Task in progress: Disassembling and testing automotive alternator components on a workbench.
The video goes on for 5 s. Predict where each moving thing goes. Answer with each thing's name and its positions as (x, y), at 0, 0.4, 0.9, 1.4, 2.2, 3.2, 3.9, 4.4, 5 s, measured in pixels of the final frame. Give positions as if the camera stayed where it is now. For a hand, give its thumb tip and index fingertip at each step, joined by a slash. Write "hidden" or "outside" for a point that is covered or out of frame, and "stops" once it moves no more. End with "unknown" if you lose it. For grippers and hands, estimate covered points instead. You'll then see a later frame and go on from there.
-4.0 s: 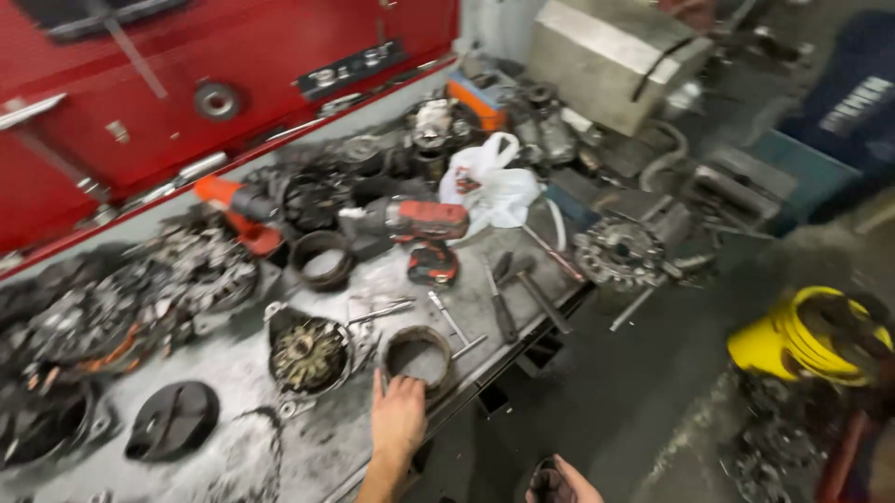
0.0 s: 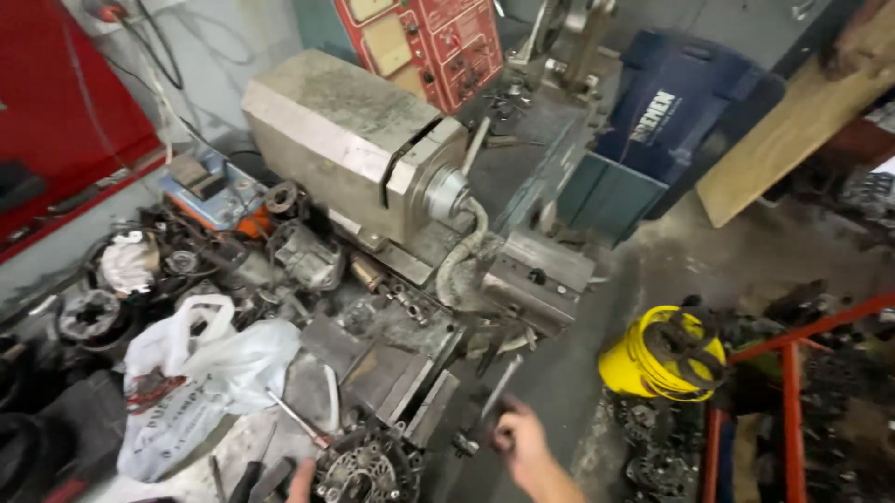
round grey alternator end housing with rectifier: (362, 474) (371, 481) (379, 475) outside outside outside outside outside hidden
steel vise handle: (495, 394) (450, 475) (506, 387) (467, 435) stops
right hand: (503, 430)/(493, 407) outside/(459, 501) (525, 417)/(507, 391) (488, 500)/(472, 468) outside outside outside outside outside

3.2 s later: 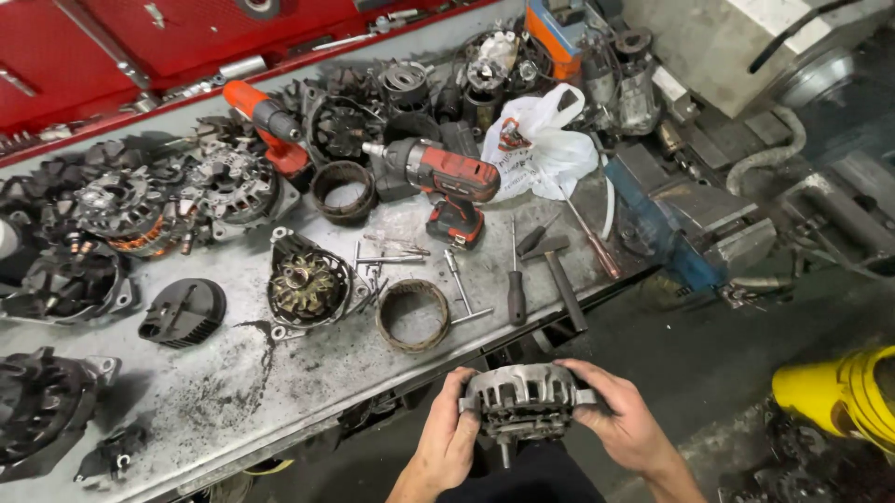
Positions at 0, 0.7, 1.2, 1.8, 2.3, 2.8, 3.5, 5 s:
round grey alternator end housing with rectifier: (524, 402) (501, 404) (331, 406) (131, 447) (155, 420) (257, 416) (272, 401) (272, 396)
left hand: (477, 412)/(480, 373) (480, 439)/(467, 395) (268, 426)/(288, 410) (112, 469)/(114, 473) (89, 467)/(114, 438) (207, 447)/(226, 424) (225, 429)/(243, 410) (437, 345)/(430, 327)
right hand: (571, 412)/(563, 365) (558, 396)/(540, 355) (553, 393)/(541, 383) (549, 395)/(541, 381) (549, 414)/(539, 398) (541, 431)/(534, 417) (538, 440)/(531, 428) (539, 418)/(528, 406)

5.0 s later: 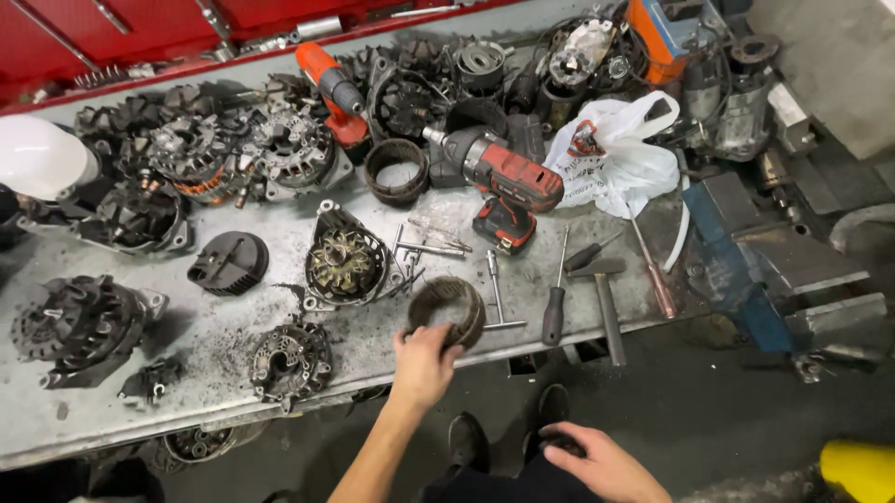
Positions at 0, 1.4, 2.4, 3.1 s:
brown stator ring with protruding wire leads: (446, 313) (498, 434) (491, 438) (484, 447)
left hand: (459, 352)/(456, 332) (458, 451)/(463, 422) (463, 456)/(458, 403) (447, 456)/(441, 436)
right hand: (551, 451)/(541, 433) (546, 425)/(512, 409) (537, 432)/(504, 415) (528, 449)/(512, 411)

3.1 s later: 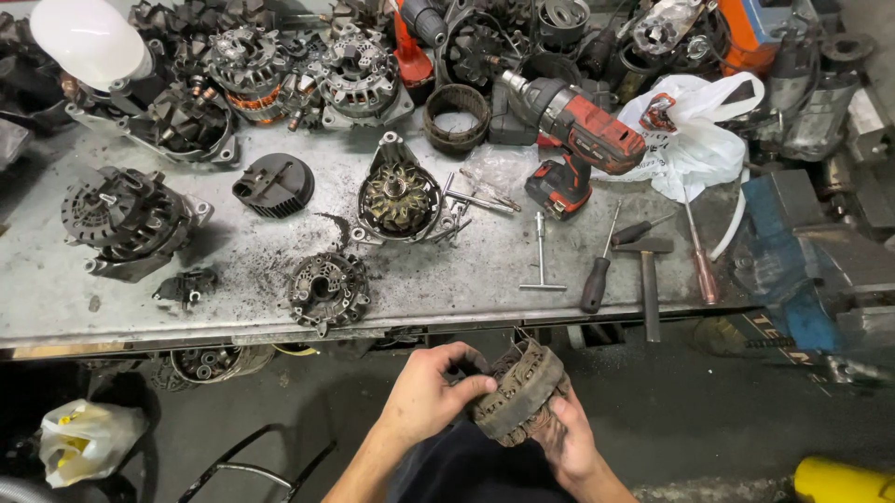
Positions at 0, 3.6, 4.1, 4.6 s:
brown stator ring with protruding wire leads: (516, 391) hidden (612, 487) (617, 500)
left hand: (489, 389)/(484, 370) (505, 398)/(518, 380) outside/(534, 388) outside/(549, 404)

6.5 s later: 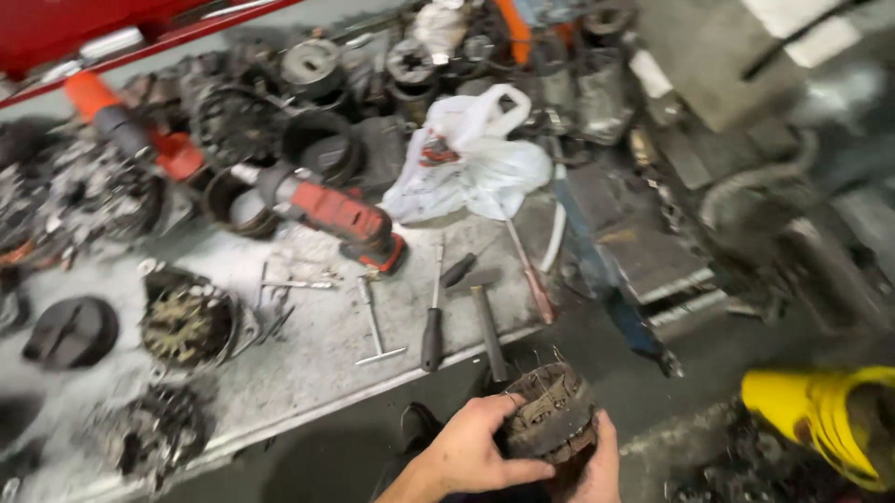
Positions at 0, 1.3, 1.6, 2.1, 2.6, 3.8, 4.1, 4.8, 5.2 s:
brown stator ring with protruding wire leads: (547, 415) (277, 463) (261, 471) (266, 471) (246, 469) (239, 485) (232, 485) outside outside
long black-handled screwdriver: (435, 310) (435, 310) (435, 310) (435, 310) (435, 310) (435, 310) (435, 310) (436, 301) (472, 298)
left hand: (539, 473)/(541, 419) outside outside outside outside outside outside outside (169, 487)/outside
right hand: (596, 413)/(562, 391) (364, 470)/(354, 429) (334, 483)/(328, 439) (336, 501)/(348, 428) (326, 466)/(319, 430) (282, 489)/(295, 429) outside/(285, 428) (383, 350)/(420, 323) (430, 336)/(449, 324)

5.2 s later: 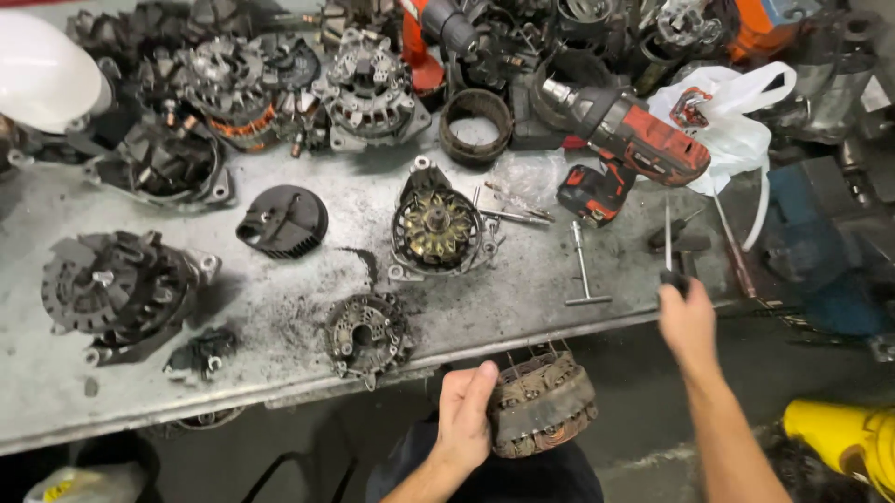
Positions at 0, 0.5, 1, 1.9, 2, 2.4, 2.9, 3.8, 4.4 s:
brown stator ring with protruding wire leads: (540, 402) (506, 322) (508, 318) (508, 313) (508, 314) (509, 315) (512, 315) (499, 327) (496, 317)
long black-handled screwdriver: (670, 271) (622, 406) (614, 396) (614, 388) (614, 391) (617, 390) (620, 381) (615, 400) (592, 392)
left hand: (487, 368)/(495, 403) (492, 297)/(488, 327) (498, 296)/(488, 327) (494, 289)/(487, 327) (496, 290)/(489, 327) (497, 292)/(487, 328) (504, 293)/(493, 324) (486, 304)/(473, 334) (473, 298)/(467, 331)
right hand: (667, 292)/(676, 286) (644, 458)/(649, 418) (643, 449)/(640, 405) (645, 431)/(633, 405) (644, 435)/(634, 401) (652, 428)/(640, 404) (653, 421)/(648, 393) (646, 449)/(640, 405) (618, 424)/(601, 408)

